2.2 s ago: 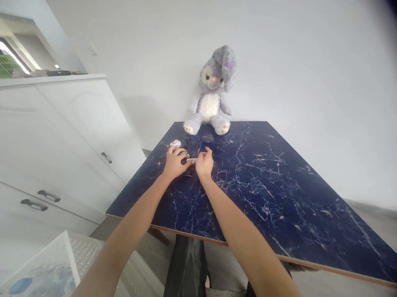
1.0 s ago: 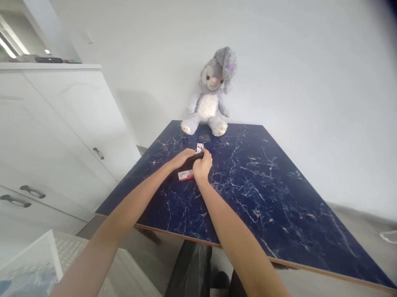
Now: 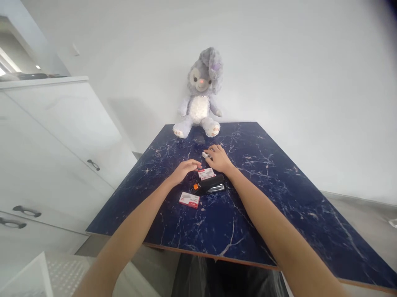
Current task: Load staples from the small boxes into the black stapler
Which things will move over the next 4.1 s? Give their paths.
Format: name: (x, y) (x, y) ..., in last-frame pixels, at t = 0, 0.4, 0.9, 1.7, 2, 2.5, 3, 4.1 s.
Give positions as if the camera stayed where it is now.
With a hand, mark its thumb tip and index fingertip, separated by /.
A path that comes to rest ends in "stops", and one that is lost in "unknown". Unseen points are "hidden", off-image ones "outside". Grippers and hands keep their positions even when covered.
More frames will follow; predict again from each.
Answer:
black stapler with orange button: (208, 185) (210, 184) (213, 181) (208, 180) (196, 177) stops
red and white staple box: (189, 200) (189, 200) (189, 200) (192, 205) (204, 200) stops
small white printed box: (205, 155) (219, 170) (221, 170) (223, 169) (223, 169) (224, 169) (226, 168) hidden
left hand: (197, 167)/(201, 166) (198, 187)/(206, 174) (199, 177)/(201, 178) (200, 184)/(203, 178) (191, 180)/(192, 176) (189, 176)/(193, 177) (188, 177)/(192, 175) (186, 178)/(191, 171)
right hand: (207, 158)/(203, 151) (227, 173)/(217, 165) (229, 168)/(222, 160) (192, 208)/(190, 203) (205, 184)/(204, 186) (221, 160)/(209, 164) (221, 160)/(207, 159) (213, 172)/(204, 163)

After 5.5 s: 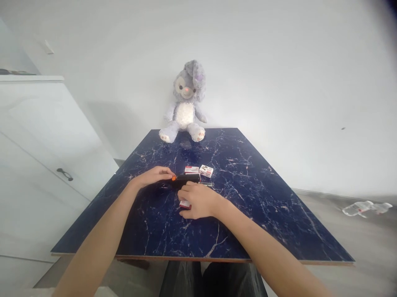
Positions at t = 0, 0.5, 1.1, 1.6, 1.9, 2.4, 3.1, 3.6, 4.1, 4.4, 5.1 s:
red and white staple box: (185, 204) (194, 175) (194, 172) (195, 171) (193, 172) (189, 172) (185, 169) (185, 170) (185, 169) (184, 167) (182, 166)
left hand: (173, 177)/(175, 178) (179, 172)/(185, 166) (185, 176)/(192, 168) (187, 171)/(191, 166) (186, 171)/(188, 166) (186, 171)/(185, 168) (181, 166)/(180, 165) (181, 167)/(181, 165) (182, 167)/(181, 165) (181, 165)/(180, 163) (179, 164)/(178, 162)
right hand: (182, 212)/(184, 203) (197, 169)/(201, 170) (201, 164)/(205, 170) (199, 178)/(198, 165) (197, 177)/(196, 165) (192, 182)/(192, 166) (197, 175)/(194, 168) (197, 174)/(198, 174) (199, 170)/(197, 172) (202, 167)/(199, 168) (206, 163)/(203, 162)

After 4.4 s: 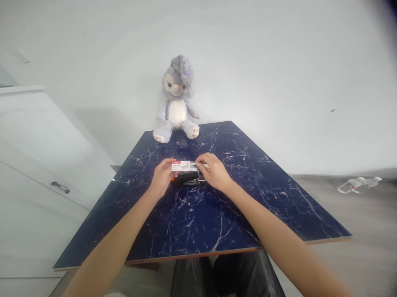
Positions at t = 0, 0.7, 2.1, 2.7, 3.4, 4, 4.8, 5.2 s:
red and white staple box: (181, 166) (179, 165) (173, 161) (170, 162) (169, 162) (170, 163) (180, 164) (187, 168)
strip of silver staples: hidden (195, 162) (219, 162) (214, 167) (201, 178) hidden hidden hidden
left hand: (177, 165)/(176, 162) (176, 164)/(175, 161) (168, 163)/(167, 159) (166, 163)/(164, 159) (165, 163)/(164, 160) (166, 163)/(165, 160) (171, 163)/(172, 161) (178, 168)/(180, 164)
right hand: (199, 164)/(196, 165) (203, 159)/(199, 158) (222, 162)/(218, 160) (214, 168)/(212, 167) (204, 181)/(202, 180) (204, 183)/(204, 180) (202, 160)/(200, 166) (199, 166)/(198, 168)

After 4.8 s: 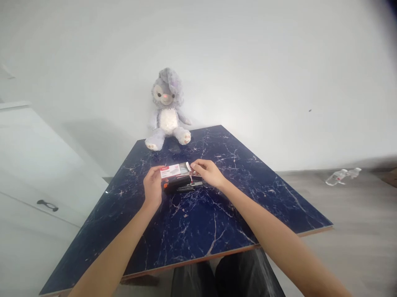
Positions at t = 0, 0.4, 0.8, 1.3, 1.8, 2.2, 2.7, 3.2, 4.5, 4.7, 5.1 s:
red and white staple box: (171, 171) (179, 175) (183, 175) (191, 182) (192, 183) (192, 184) (191, 184) (191, 183) (193, 205) stops
left hand: (163, 171)/(164, 169) (171, 175)/(172, 171) (176, 178)/(178, 171) (193, 196)/(186, 170) (192, 195)/(186, 170) (191, 196)/(187, 173) (190, 195)/(186, 176) (189, 193)/(187, 173) (182, 185)/(183, 172) (183, 189)/(183, 168) (181, 188)/(184, 173)

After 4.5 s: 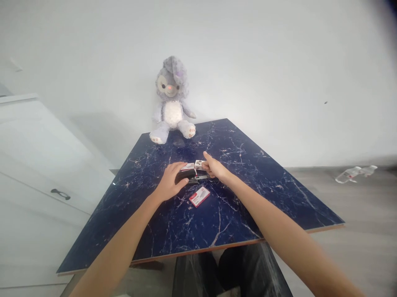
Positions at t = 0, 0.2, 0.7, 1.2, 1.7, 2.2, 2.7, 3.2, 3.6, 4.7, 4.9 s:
black stapler with orange button: (187, 176) (188, 175) (187, 175) (186, 177) (183, 177) (195, 172) (201, 176) stops
red and white staple box: (199, 196) (199, 196) (199, 196) (199, 196) (199, 196) (199, 196) (199, 196) (199, 196) (200, 205) (193, 186) (193, 186)
red and white staple box: (189, 166) (189, 166) (189, 166) (189, 166) (189, 166) (189, 166) (189, 166) (189, 166) (177, 164) (183, 174) (182, 176)
red and white staple box: hidden hidden hidden hidden hidden hidden (183, 169) (183, 177) (188, 189) stops
left hand: (186, 178)/(188, 165) (187, 181)/(188, 161) (186, 181)/(189, 166) (187, 181)/(191, 170) (180, 185)/(184, 177) (198, 182)/(196, 166) (187, 179)/(190, 174) (192, 184)/(193, 167) (184, 172)/(186, 162) (180, 183)/(190, 172) (185, 185)/(191, 176)

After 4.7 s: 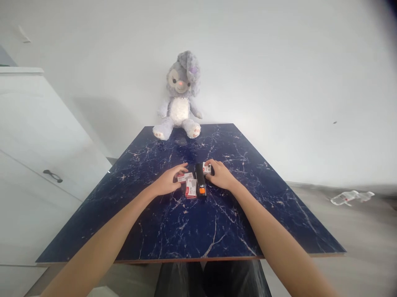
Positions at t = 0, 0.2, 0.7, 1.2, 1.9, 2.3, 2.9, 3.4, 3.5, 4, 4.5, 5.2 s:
red and white staple box: (191, 188) (191, 188) (191, 188) (191, 188) (194, 215) (192, 193) (191, 192) (191, 193) (190, 193) (191, 193) (192, 194) (194, 194)
red and white staple box: (185, 177) (184, 179) (183, 175) (199, 190) (200, 206) (197, 188) stops
red and white staple box: (191, 196) (191, 196) (191, 196) hidden hidden hidden (199, 197) (199, 198) (198, 198) stops
left hand: (178, 184)/(190, 174) (184, 186)/(191, 178) (185, 183)/(185, 173) (195, 198)/(191, 187) (198, 224)/(196, 203) (197, 199)/(191, 188) (194, 201)/(195, 171) (197, 202)/(198, 168) (197, 201)/(197, 170) (194, 198)/(194, 171) (194, 203)/(195, 169) (193, 200)/(194, 170)

